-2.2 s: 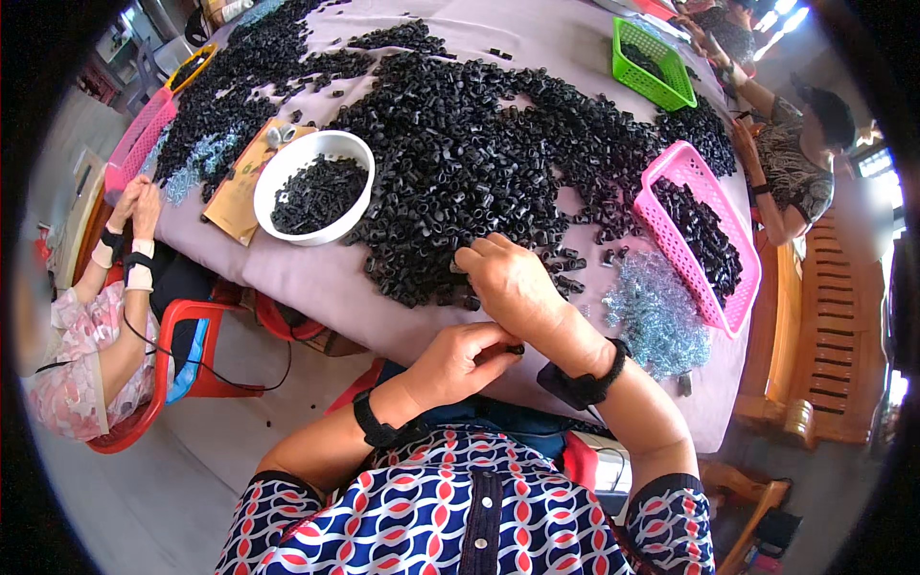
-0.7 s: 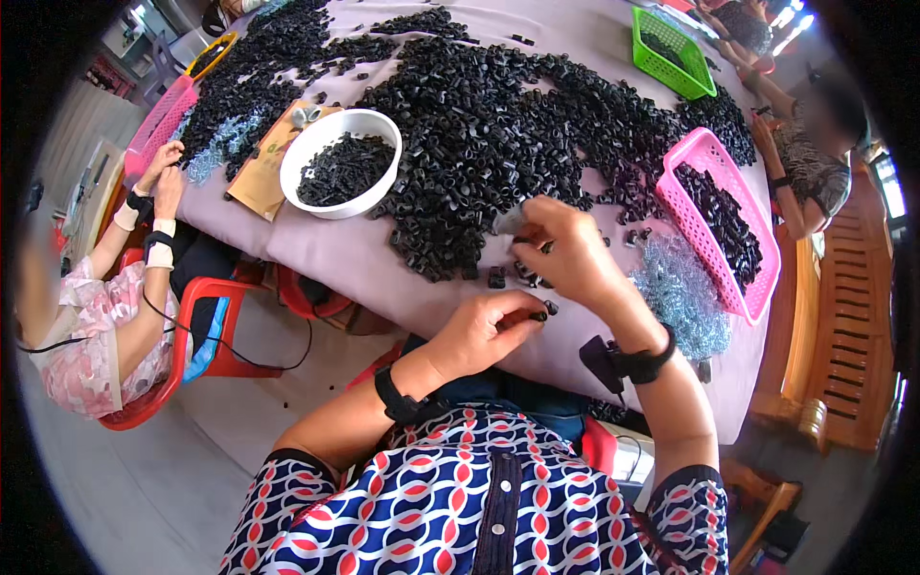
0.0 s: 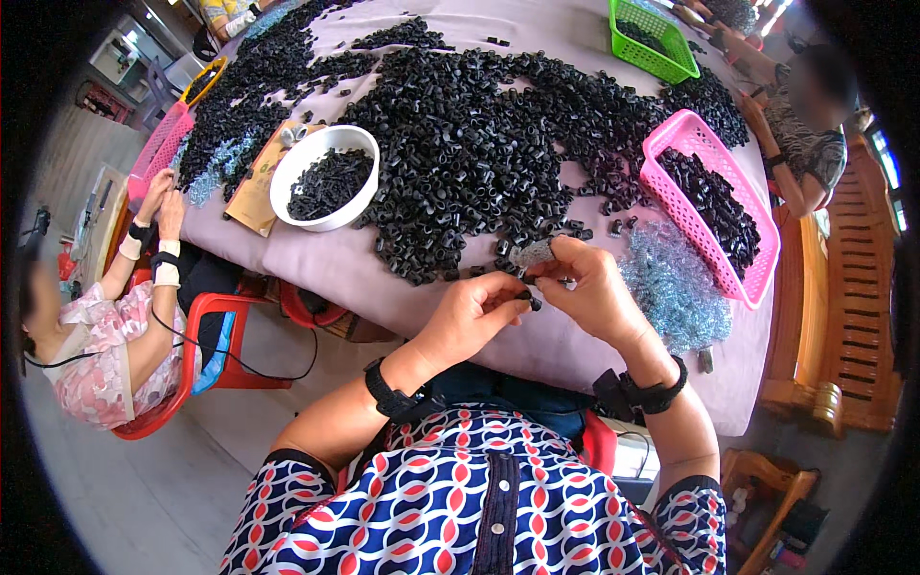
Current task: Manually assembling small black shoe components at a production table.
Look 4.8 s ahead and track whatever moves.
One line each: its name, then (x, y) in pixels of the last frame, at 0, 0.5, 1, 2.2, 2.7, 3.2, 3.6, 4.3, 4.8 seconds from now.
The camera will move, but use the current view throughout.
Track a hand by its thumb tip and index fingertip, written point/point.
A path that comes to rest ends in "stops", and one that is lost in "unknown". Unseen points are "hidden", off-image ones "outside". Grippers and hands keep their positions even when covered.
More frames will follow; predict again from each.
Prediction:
small black plastic piece: (525, 295) (527, 291) (540, 292) (543, 266) hidden hidden hidden hidden hidden
left hand: (523, 307)/(526, 296) (526, 304)/(531, 291) (535, 298)/(545, 290) (535, 265)/(544, 267) (530, 271)/(541, 285) (520, 272)/(535, 277) (522, 284)/(531, 285) (525, 305)/(530, 293) (522, 288)/(530, 283)
right hand: (545, 280)/(549, 271) (539, 286)/(540, 269) (555, 285)/(552, 273) (530, 290)/(559, 271) (530, 288)/(546, 276) (687, 191)/(707, 178) (610, 290)/(623, 280) (613, 285)/(614, 278) (547, 316)/(559, 307)

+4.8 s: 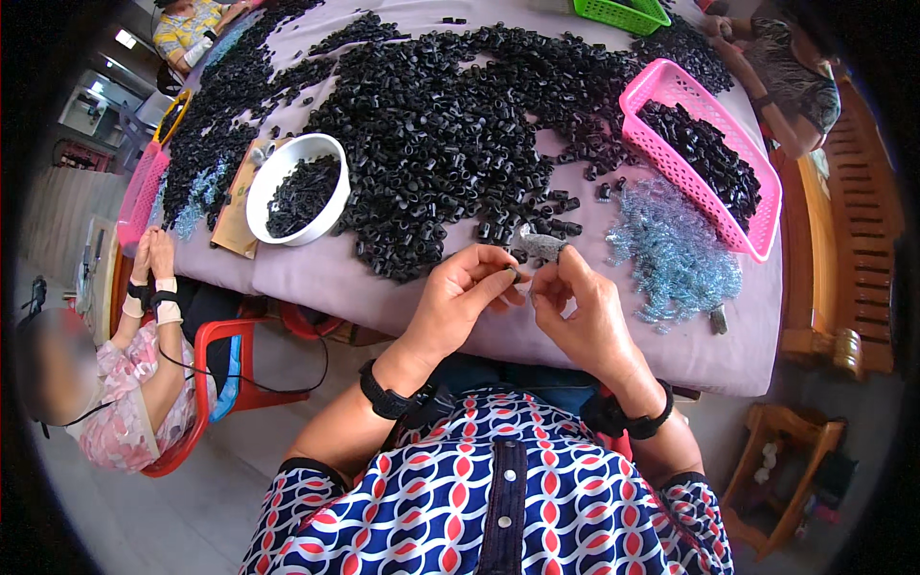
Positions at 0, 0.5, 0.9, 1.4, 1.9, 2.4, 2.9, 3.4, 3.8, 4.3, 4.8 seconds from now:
small black plastic piece: (515, 276) (521, 285) (530, 327) (531, 327) (531, 323) (531, 320) (513, 272) (540, 272) (525, 271) stops
left hand: (510, 271)/(518, 264) (511, 281)/(520, 268) (520, 329)/(532, 314) (525, 336)/(535, 325) (523, 332)/(536, 319) (522, 331)/(533, 318) (511, 288)/(519, 264) (536, 283)/(545, 263) (524, 282)/(531, 263) (521, 282)/(531, 260) (522, 281)/(528, 268)
right hand: (540, 297)/(552, 285) (549, 299)/(562, 290) (548, 333)/(560, 316) (556, 266)/(562, 259) (561, 235)/(576, 225) (549, 180)/(559, 154) (502, 196)/(491, 156) (571, 176)/(577, 161) (483, 155)/(489, 140) (517, 162)/(523, 154) (557, 186)/(567, 180)

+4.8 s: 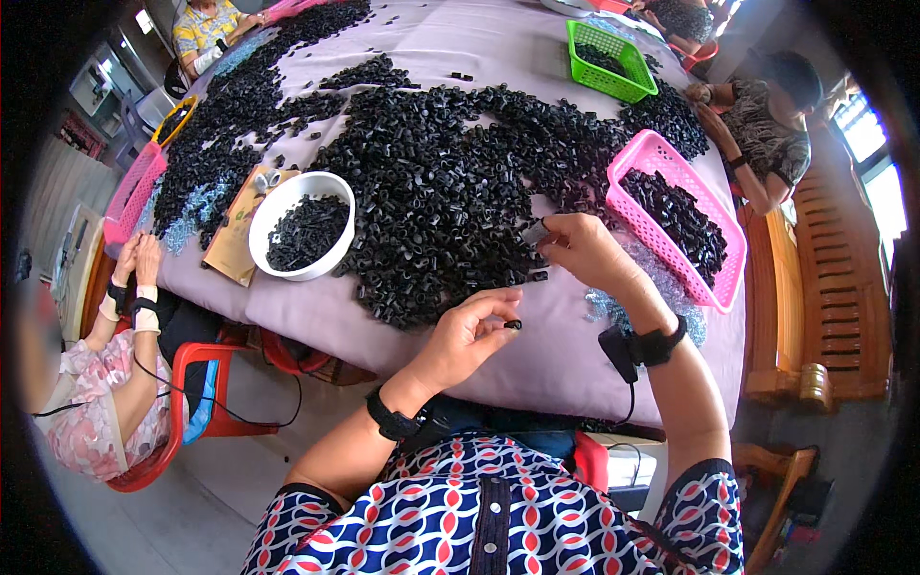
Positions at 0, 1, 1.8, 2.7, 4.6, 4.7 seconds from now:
left hand: (511, 333)/(517, 322) (509, 327)/(513, 318) (511, 316)/(515, 308) (514, 312)/(524, 307) (504, 304)/(499, 324) (503, 303)/(497, 323)
right hand: (546, 248)/(556, 243) (551, 250)/(554, 240) (527, 307)/(530, 299) (505, 334)/(529, 316) (499, 327)/(517, 317) (498, 325)/(515, 316)

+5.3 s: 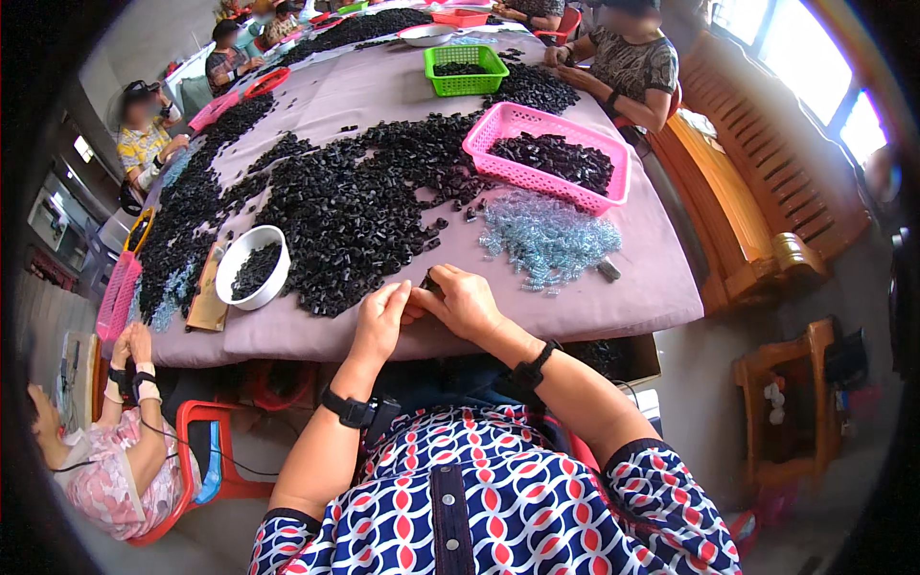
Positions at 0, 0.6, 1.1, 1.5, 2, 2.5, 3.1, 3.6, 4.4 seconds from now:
small black plastic piece: hidden hidden hidden (409, 257) (411, 273) (434, 293) stops
left hand: (410, 284)/(421, 296) (419, 303)/(426, 300) (408, 281)/(413, 277) (414, 263)/(407, 250) (422, 275)/(422, 271) (437, 300)/(432, 291) stops
right hand: (418, 290)/(439, 286) (533, 192)/(534, 185) (505, 261)/(501, 258) (500, 258)/(499, 251) (505, 265)/(500, 256) (455, 274)/(462, 272) (443, 296)/(446, 293) (446, 215)/(449, 208) (442, 232)/(451, 228)

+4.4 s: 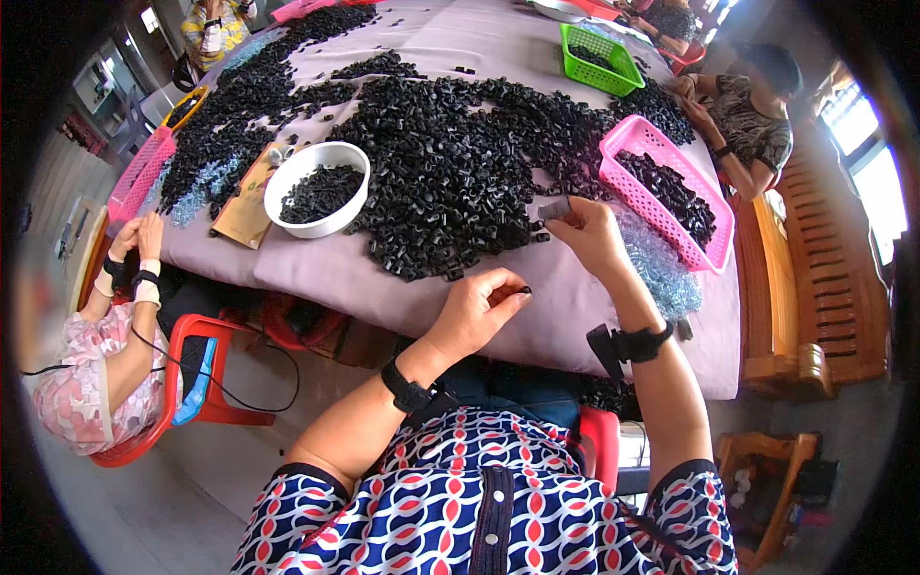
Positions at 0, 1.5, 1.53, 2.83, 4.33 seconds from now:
small black plastic piece: (526, 290) (520, 269) (519, 269) (528, 277) hidden
left hand: (527, 299)/(526, 293) (517, 270)/(524, 271) (517, 268)/(524, 269) (520, 267)/(517, 286) (535, 222)/(532, 213)
right hand: (552, 226)/(561, 225) (526, 290)/(534, 272) (524, 291)/(533, 272) (517, 282)/(542, 286) (600, 283)/(601, 278)

